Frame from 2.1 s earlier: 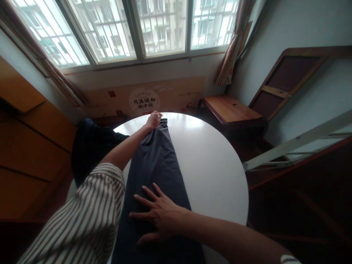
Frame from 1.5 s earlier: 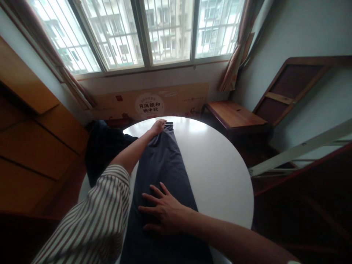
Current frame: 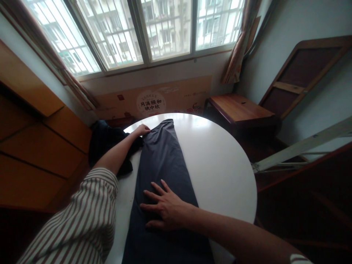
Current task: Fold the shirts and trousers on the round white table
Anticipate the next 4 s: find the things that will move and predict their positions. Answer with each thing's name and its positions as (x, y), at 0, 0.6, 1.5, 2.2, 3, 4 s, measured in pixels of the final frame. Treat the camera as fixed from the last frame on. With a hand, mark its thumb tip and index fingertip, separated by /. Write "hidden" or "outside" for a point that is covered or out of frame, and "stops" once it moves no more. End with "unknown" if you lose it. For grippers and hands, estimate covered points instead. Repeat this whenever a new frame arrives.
gray-blue trousers: (165, 176) (164, 176) (164, 193) (164, 205) (167, 210) (163, 214)
left hand: (151, 132)/(150, 132) (174, 140)/(176, 133) (145, 256)/(156, 226) outside outside (133, 208)/(135, 212)
right hand: (148, 230)/(140, 207) (147, 232)/(139, 207) outside/(177, 248) outside outside (218, 204)/(206, 195)

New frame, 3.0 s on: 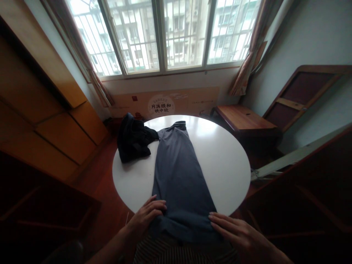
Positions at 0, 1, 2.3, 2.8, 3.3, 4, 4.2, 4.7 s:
gray-blue trousers: (180, 180) (181, 177) (179, 156) (179, 156) (184, 116) (187, 159) stops
left hand: (158, 221)/(164, 218) (160, 170)/(159, 176) (170, 139)/(166, 138) (170, 140)/(169, 138) (168, 123)/(173, 120) (170, 169)/(174, 164) (168, 165)/(173, 165) (164, 168)/(167, 169)
right hand: (226, 233)/(210, 225) (221, 172)/(212, 168) (183, 134)/(182, 132) (181, 133)/(180, 132) (199, 120)/(197, 112) (193, 180)/(189, 169) (194, 178)/(187, 174) (197, 180)/(193, 177)

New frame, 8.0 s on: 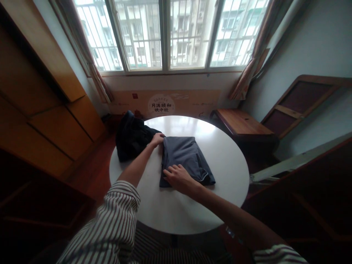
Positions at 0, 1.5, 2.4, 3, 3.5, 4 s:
right hand: (167, 176)/(166, 176) (191, 137)/(192, 139) (193, 147)/(199, 139) (178, 140)/(180, 142) (164, 140)/(165, 137) (173, 136)/(176, 136)

